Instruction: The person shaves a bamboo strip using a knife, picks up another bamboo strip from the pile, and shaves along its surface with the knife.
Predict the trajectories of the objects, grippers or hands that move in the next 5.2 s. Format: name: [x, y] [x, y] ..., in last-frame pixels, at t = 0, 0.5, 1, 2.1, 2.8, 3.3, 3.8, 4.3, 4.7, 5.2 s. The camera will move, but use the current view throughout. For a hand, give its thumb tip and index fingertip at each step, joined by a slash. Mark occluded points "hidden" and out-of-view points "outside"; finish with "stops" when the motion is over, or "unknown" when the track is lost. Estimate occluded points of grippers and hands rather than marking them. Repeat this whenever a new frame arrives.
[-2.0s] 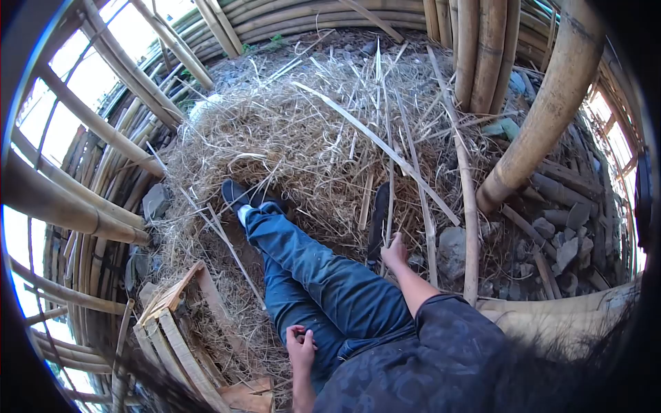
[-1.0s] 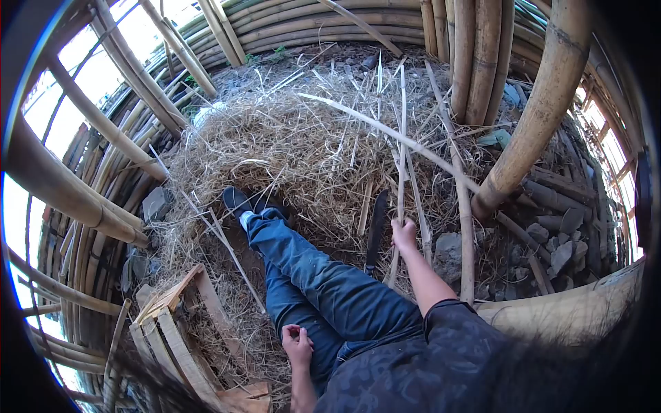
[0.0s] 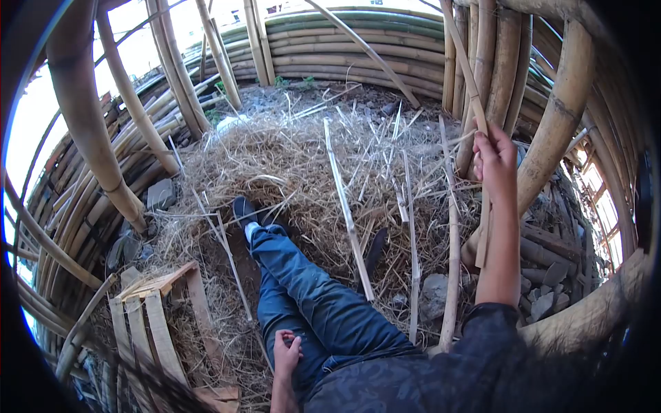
long bamboo strip: [478, 112] [309, 221] [282, 262] [260, 259] [280, 254] [278, 251] [275, 247] [272, 260] [270, 281] [269, 292]
left hand: [298, 337]/[291, 333] [320, 290]/[327, 279] [298, 290]/[310, 289] [282, 366]/[279, 368] [292, 363]/[290, 366] [299, 360]/[295, 361] [299, 358]/[295, 360] [283, 357]/[294, 364] [294, 353]/[299, 358] [295, 353]/[293, 362]
right hand: [477, 133]/[472, 121] [338, 271]/[335, 255] [348, 265]/[359, 246] [355, 302]/[364, 307] [352, 299]/[364, 300] [356, 290]/[363, 295] [343, 292]/[353, 297] [367, 278]/[369, 283] [382, 283]/[389, 278] [419, 284]/[415, 266]

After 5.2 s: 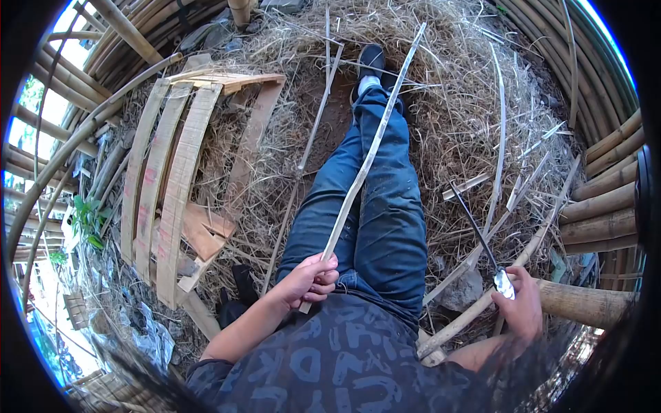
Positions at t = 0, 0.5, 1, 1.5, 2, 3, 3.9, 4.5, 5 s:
long bamboo strip: [365, 170] [359, 175] [360, 180] [352, 184] [341, 179] [346, 177] [345, 182] [339, 188] [342, 190]
large knife with dark handle: [481, 237] [311, 213] [297, 230] [284, 238] [292, 235] [277, 223] [280, 218] [339, 177] [271, 235]
left hand: [337, 258]/[326, 266] [332, 260]/[329, 267] [332, 270]/[334, 269] [320, 268]/[322, 269] [315, 260]/[317, 251] [326, 274]/[313, 268] [325, 284]/[311, 278] [319, 285]/[306, 278] [320, 277]/[312, 273]
right hand: [496, 298]/[506, 277] [367, 269]/[371, 240] [347, 272]/[361, 262] [347, 269]/[359, 261] [350, 270]/[364, 256] [338, 256]/[354, 245] [337, 249]/[354, 240] [380, 224]/[395, 221] [323, 260]/[332, 244]

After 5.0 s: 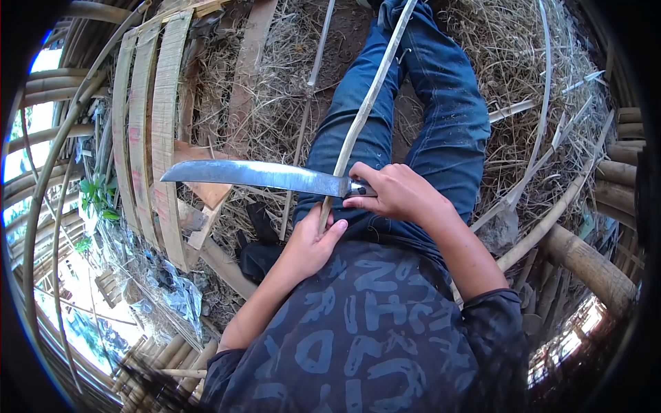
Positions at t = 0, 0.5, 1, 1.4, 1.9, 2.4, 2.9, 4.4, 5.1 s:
long bamboo strip: [367, 107] [364, 112] [366, 117] [364, 118] [373, 112] [422, 137] [405, 123] stops
large knife with dark handle: [277, 177] [304, 140] [312, 134] [309, 124] [313, 120] [358, 133] [383, 126] [383, 141] [372, 133]
left hand: [345, 224]/[334, 219] [344, 228]/[330, 224] [349, 235]/[335, 229] [335, 219]/[332, 227] [338, 215]/[337, 226] [351, 248]/[346, 254] [265, 194]/[257, 190] [270, 241]/[272, 238] [263, 216]/[235, 218]
right hand: [347, 204]/[358, 179] [380, 181]/[395, 170] [385, 177]/[400, 166] [379, 170]/[395, 159] [381, 171]/[394, 157] [427, 198]/[443, 184] [429, 191]/[437, 186] [414, 191]/[425, 186] [412, 189]/[427, 186]

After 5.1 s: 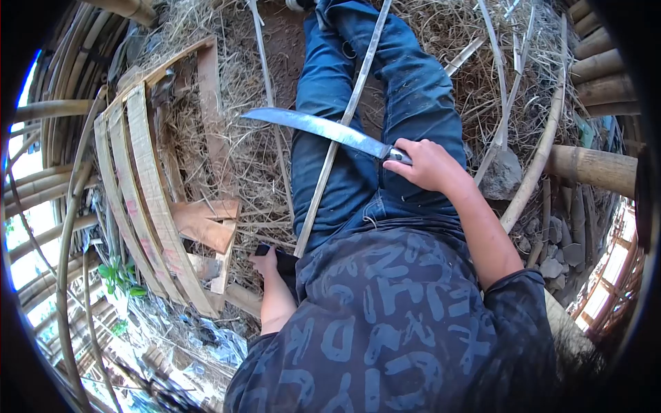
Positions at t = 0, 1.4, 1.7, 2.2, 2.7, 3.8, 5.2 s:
long bamboo strip: [348, 114] [355, 99] [352, 111] [364, 105] [359, 104] [327, 78] [532, 61]
large knife with dark handle: [330, 130] [328, 139] [306, 157] [326, 148] [330, 118] [289, 217] [525, 17]
left hand: [275, 246]/[250, 256] [323, 210]/[304, 216] [331, 217]/[325, 230] [341, 217]/[339, 230] [337, 215]/[333, 226] [296, 275]/[280, 269] [439, 180]/[430, 189]
right hand: [387, 165]/[403, 157] [389, 175]/[397, 163] [375, 185]/[384, 175] [397, 170]/[408, 160] [399, 149]/[411, 142] [397, 243]/[403, 213] [561, 166]/[562, 150]

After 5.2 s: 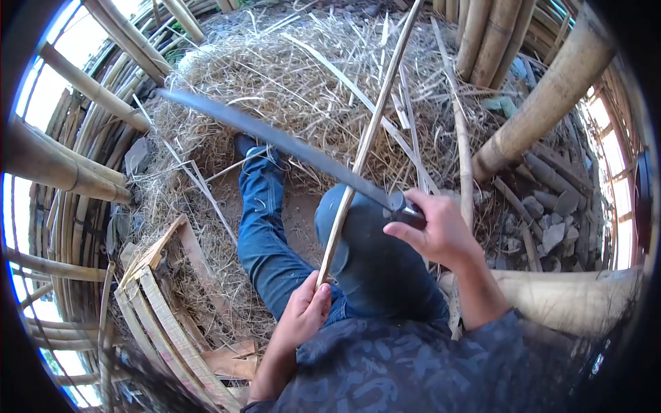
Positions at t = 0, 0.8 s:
long bamboo strip: [365, 150] [351, 153]
large knife with dark handle: [310, 157] [283, 198]
left hand: [328, 283]/[329, 289] [321, 297]/[321, 305]
right hand: [385, 231]/[401, 207] [365, 197]/[383, 166]

